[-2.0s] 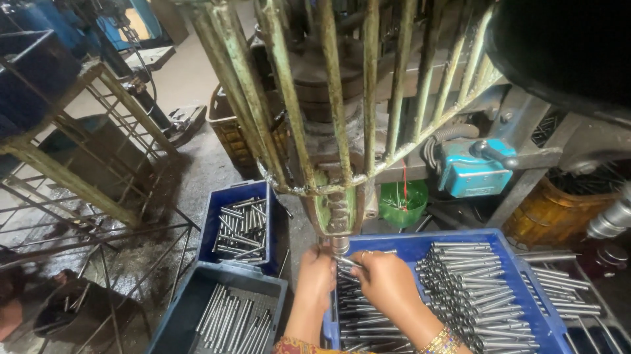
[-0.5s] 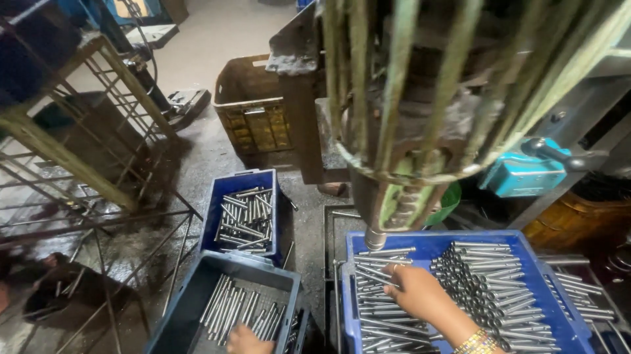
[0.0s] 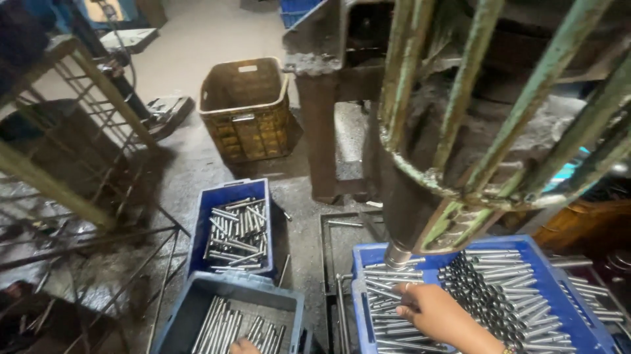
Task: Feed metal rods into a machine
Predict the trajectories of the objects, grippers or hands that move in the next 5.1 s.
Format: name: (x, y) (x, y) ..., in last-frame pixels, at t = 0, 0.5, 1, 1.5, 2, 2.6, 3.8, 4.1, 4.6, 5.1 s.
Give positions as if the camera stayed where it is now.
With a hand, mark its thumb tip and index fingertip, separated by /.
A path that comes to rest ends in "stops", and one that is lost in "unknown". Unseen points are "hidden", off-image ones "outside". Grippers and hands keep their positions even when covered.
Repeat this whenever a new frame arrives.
bunch of steel rods: (244, 335) (234, 321) (329, 267) (319, 279) (326, 271) (323, 262) stops
right hand: (398, 311)/(392, 290) (402, 287)/(402, 268) (341, 256)/(335, 261) (353, 271)/(347, 266) (361, 266)/(360, 268) (356, 266)/(354, 264) (361, 275)/(346, 272) (361, 267)/(361, 273) (364, 270)/(364, 273) (361, 274)/(351, 263)

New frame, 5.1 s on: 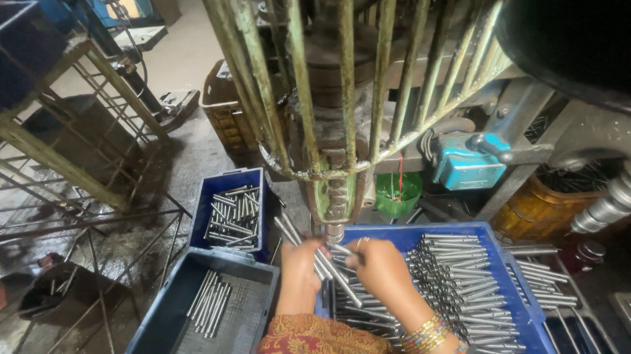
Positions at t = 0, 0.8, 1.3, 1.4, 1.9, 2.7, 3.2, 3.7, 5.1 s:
bunch of steel rods: (314, 254) (316, 254) (318, 261) (321, 262) (320, 265) (318, 263) (316, 265) (315, 261) (311, 255)
steel rod: (346, 252) (368, 243) hidden hidden hidden hidden hidden hidden hidden
left hand: (323, 249)/(316, 240) (314, 236)/(317, 240) (325, 239)/(322, 245) (329, 245)/(320, 245) (328, 252)/(320, 247) (328, 249)/(312, 247) (322, 246)/(319, 241) (331, 249)/(317, 248) (323, 246)/(322, 243)
right hand: (352, 264)/(344, 254) (342, 255)/(336, 252) (357, 261)/(344, 256) (356, 259)/(349, 254) (352, 264)/(349, 254) (352, 263)/(347, 254) (372, 262)/(358, 262) (354, 264)/(345, 264) (353, 262)/(350, 262)

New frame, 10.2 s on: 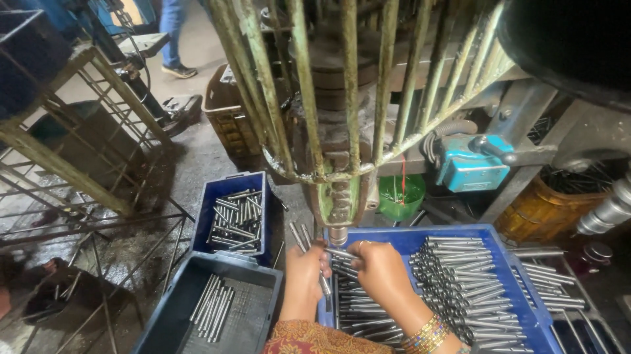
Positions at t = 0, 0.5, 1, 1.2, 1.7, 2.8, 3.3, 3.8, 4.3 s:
steel rod: hidden hidden (338, 251) (348, 256) (350, 256) (348, 257) (344, 256) (358, 249) hidden
left hand: (322, 243)/(318, 244) (324, 235)/(323, 240) (327, 251)/(327, 242) (328, 253)/(327, 249) (331, 256)/(330, 249) (323, 234)/(330, 244) (323, 240)/(327, 244) (321, 249)/(322, 234) (330, 252)/(330, 245)
right hand: (359, 262)/(349, 254) (364, 259)/(352, 249) (347, 261)/(338, 257) (360, 264)/(353, 264) (362, 261)/(356, 255) (357, 266)/(349, 255) (356, 262)/(351, 261) (374, 272)/(364, 271) (361, 264)/(355, 269)

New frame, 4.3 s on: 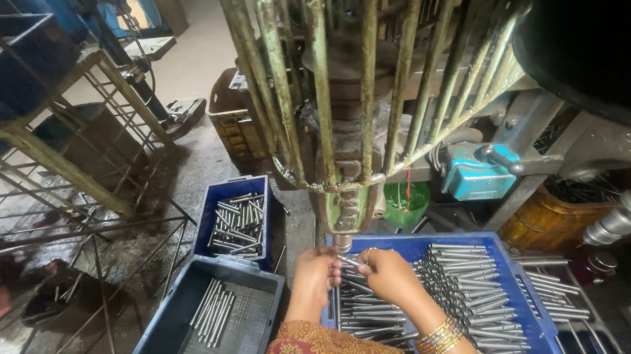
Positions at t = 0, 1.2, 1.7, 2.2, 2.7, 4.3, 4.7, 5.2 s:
bunch of steel rods: (214, 313) (214, 313) (214, 313) (214, 313) (214, 313) hidden (262, 254) (299, 258)
steel rod: (351, 263) (353, 263) (348, 266) (219, 205) hidden hidden hidden hidden
steel rod: hidden hidden hidden hidden hidden (413, 263) (343, 252) (332, 249)
left hand: (335, 255)/(335, 249) (333, 258)/(339, 252) (327, 257)/(328, 258) (222, 249)/(216, 248) (203, 338)/(183, 347) unknown
right hand: (366, 268)/(360, 272) (368, 273)/(362, 264) (359, 277)/(360, 266) (356, 278)/(359, 263) (359, 305)/(354, 287) (429, 278)/(419, 272) (355, 259)/(354, 260) (343, 253)/(348, 265)

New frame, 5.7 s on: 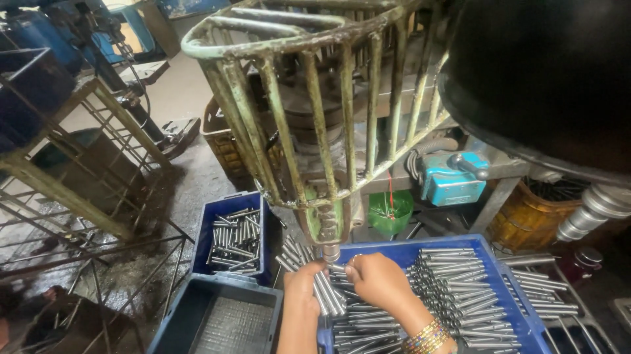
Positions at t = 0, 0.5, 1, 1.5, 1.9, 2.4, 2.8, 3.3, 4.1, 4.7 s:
steel rod: hidden hidden hidden (329, 279) (339, 273) (339, 267) (341, 271) (341, 272) (340, 269) hidden
right hand: (350, 271)/(354, 281) (347, 278)/(345, 272) (352, 274)/(337, 265) (332, 281)/(327, 266) (349, 276)/(355, 286) (352, 275)/(353, 275) (345, 280)/(345, 271) (351, 281)/(355, 285) (355, 277)/(357, 265) (351, 278)/(339, 273)

